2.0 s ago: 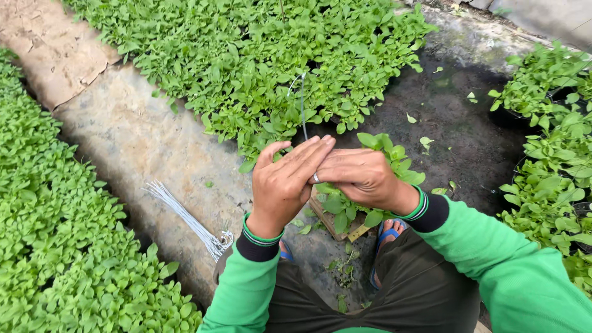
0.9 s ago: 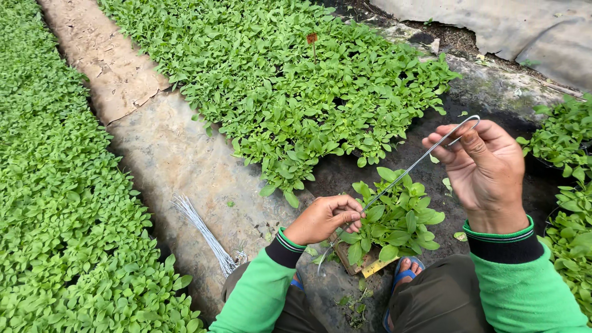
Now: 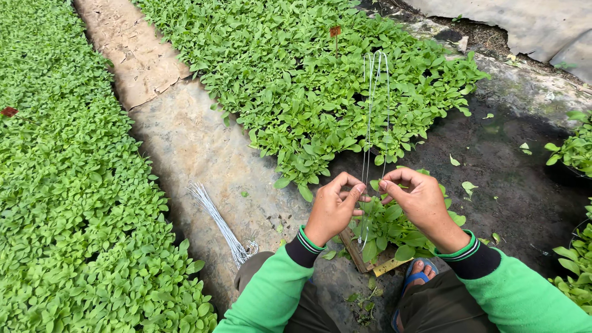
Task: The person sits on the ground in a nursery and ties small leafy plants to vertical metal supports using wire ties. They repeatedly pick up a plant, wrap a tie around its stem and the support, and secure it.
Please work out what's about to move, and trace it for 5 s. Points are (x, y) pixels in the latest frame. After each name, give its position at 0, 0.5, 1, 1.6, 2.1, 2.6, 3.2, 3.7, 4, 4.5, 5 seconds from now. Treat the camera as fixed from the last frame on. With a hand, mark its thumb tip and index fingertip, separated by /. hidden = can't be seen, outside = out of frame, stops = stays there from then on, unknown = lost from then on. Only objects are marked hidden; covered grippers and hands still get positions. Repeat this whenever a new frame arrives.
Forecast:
three-legged wire pot hanger: (373, 153) (375, 168) (358, 161) (384, 178) (424, 152) (426, 150) (437, 141) (445, 147) (427, 142) (427, 136) (397, 122)
left hand: (362, 188)/(362, 189) (358, 188)/(359, 187) (337, 169)/(341, 167) (333, 164)/(338, 160) (367, 182)/(380, 164) (377, 180)/(388, 165) (383, 182)/(387, 173) (386, 194)/(394, 183) (376, 183)/(381, 178) (367, 179)/(372, 177) (340, 171)/(344, 166)
right hand: (383, 184)/(381, 183) (391, 185)/(388, 189) (408, 175)/(404, 175) (388, 175)/(384, 175) (430, 151)/(435, 144) (413, 161)/(413, 154) (406, 156)/(401, 155) (408, 169)/(401, 162) (409, 161)/(404, 150) (469, 157)/(459, 139) (548, 131)/(509, 122)

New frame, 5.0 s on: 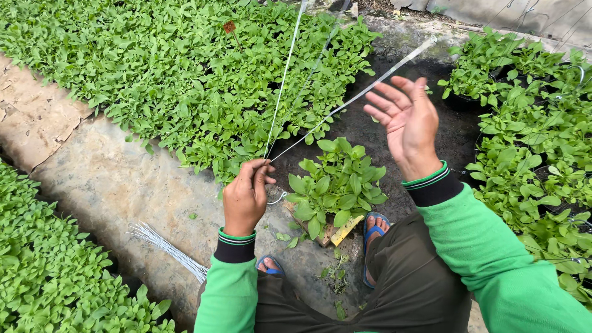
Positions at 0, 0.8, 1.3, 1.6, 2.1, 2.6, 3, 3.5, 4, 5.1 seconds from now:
three-legged wire pot hanger: (301, 106) (236, 170) (265, 196) (257, 184) (254, 185) (314, 210) (261, 157) (296, 118) (334, 139) (365, 142)
leafy plant in black pot: (337, 187) (337, 187) (337, 187) (337, 187) (337, 187) (337, 187) (337, 187) (337, 187) (337, 187) (331, 176)
left hand: (265, 169)/(267, 163) (223, 246)/(226, 238) (258, 274)/(266, 270) (266, 275)/(271, 272) (263, 275)/(268, 274) (263, 277)/(270, 278) (192, 207)/(196, 203) unknown
right hand: (424, 79)/(396, 79) (350, 78)/(343, 79) unknown

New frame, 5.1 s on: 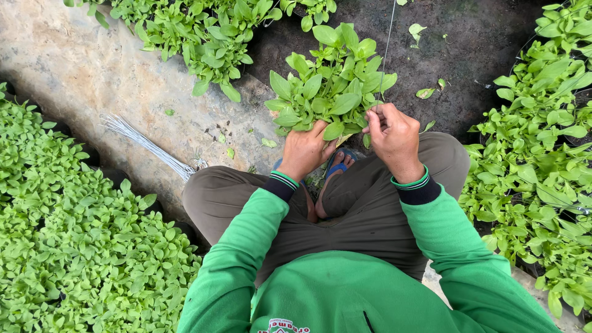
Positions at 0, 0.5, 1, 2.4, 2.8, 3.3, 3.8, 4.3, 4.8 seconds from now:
three-legged wire pot hanger: (388, 42) (393, 26) (363, 10) (381, 5) outside outside outside outside outside
leafy plant in black pot: (331, 88) (333, 84) (345, 77) (346, 81) (348, 82) (353, 87) (348, 86) (369, 75) (371, 75)
left hand: (334, 139)/(331, 131) (324, 101)/(328, 96) (341, 88)/(343, 69) (347, 101)/(352, 85) (353, 110)/(356, 92) (359, 110)/(352, 93) (354, 97)/(351, 91) (360, 95)/(354, 90) (373, 95)/(373, 76)
right hand: (370, 111)/(372, 112) (375, 95)/(375, 95) (356, 100)/(357, 79) (359, 102)/(364, 86) (363, 101)/(367, 88) (364, 98)/(366, 86) (357, 107)/(365, 97) (372, 94)/(366, 82) (383, 79)/(390, 77)

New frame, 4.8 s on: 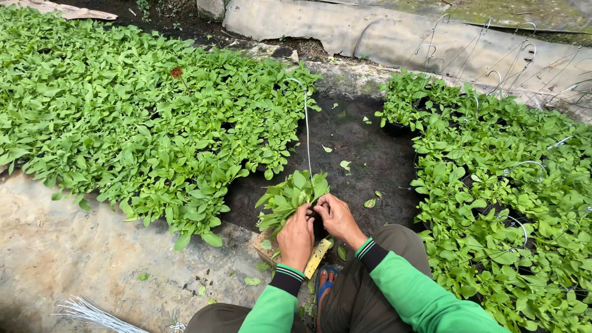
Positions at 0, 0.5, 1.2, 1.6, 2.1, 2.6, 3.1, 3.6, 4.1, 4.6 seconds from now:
three-legged wire pot hanger: (307, 130) (321, 145) (256, 165) (259, 168) (314, 190) (286, 191) (306, 195) (313, 194) (323, 191) (313, 187)
leafy plant in black pot: (296, 202) (297, 204) (273, 247) (284, 240) (284, 240) (284, 240) (300, 229) (298, 225) (303, 227) (308, 221)
left hand: (311, 218)/(306, 206) (320, 222)/(319, 208) (245, 181)/(235, 172) (243, 202)/(252, 193) (318, 222)/(318, 213) (260, 218)/(273, 239) (288, 272)/(289, 265) (290, 261)/(292, 255) (295, 243)/(300, 238) (301, 240)/(308, 228)
right hand: (316, 207)/(320, 205) (325, 206)/(332, 200) (306, 223)/(307, 216) (331, 211)/(331, 207) (306, 294)/(302, 290) (310, 290)/(312, 290) (317, 269)/(318, 269) (317, 266)/(318, 267) (325, 254)/(324, 256) (319, 246)/(316, 232)

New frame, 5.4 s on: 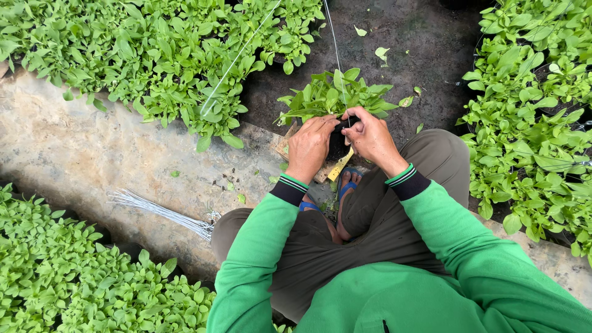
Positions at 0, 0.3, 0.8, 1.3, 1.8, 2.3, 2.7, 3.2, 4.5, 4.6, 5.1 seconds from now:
three-legged wire pot hanger: (335, 46) (317, 34) (329, 25) (340, 24) (369, 14) (344, 20) (332, 8) (339, 44) (353, 93) stops
leafy plant in black pot: (338, 109) (335, 110) (332, 116) (341, 122) (345, 122) (339, 121) (340, 122) (335, 114) (333, 123) stops
left hand: (328, 133)/(335, 122) (335, 139)/(337, 123) (339, 139)/(333, 129) (333, 136)/(329, 129) (337, 140)/(333, 132) (351, 149)/(348, 139) (356, 150)/(359, 138) (299, 117)/(297, 107) (312, 174)/(308, 162) (314, 177)/(312, 162) (291, 166)/(283, 159)
right hand: (342, 131)/(344, 120) (344, 130)/(342, 117) (344, 127)/(341, 120) (342, 147)/(339, 133) (343, 135)/(341, 131) (354, 129)/(363, 128) (363, 129)/(365, 141) (356, 125)/(349, 111) (360, 192)/(356, 177) stops

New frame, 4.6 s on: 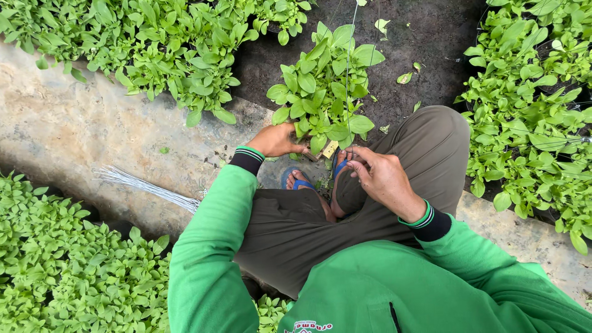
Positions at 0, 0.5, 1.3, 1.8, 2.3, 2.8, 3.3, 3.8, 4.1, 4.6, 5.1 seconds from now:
three-legged wire pot hanger: (349, 56) (351, 59) (355, 45) (353, 33) (345, 23) (350, 20) (350, 10) (354, 12) outside outside outside
leafy plant in black pot: (326, 90) (327, 88) (332, 87) (335, 77) (334, 77) (334, 76) (336, 74) (342, 79) (357, 76) (367, 73) (357, 83)
left hand: (304, 149)/(303, 133) (281, 137)/(273, 130) (292, 117)/(298, 112) (316, 101)/(323, 94) (318, 104)/(328, 82) (324, 104)/(327, 94) (334, 110)/(328, 95) (333, 106)/(327, 96) (335, 102)/(334, 93) (332, 104)/(339, 78) (352, 119)/(368, 94)
right hand: (352, 164)/(347, 148) (351, 163)/(347, 150) (353, 161)/(354, 153) (343, 126)/(342, 121) (332, 114)/(333, 93) (335, 102)/(339, 86) (334, 102)/(335, 89) (337, 97)/(343, 95) (339, 101)/(344, 100) (335, 106)/(332, 98) (352, 107)/(361, 107)

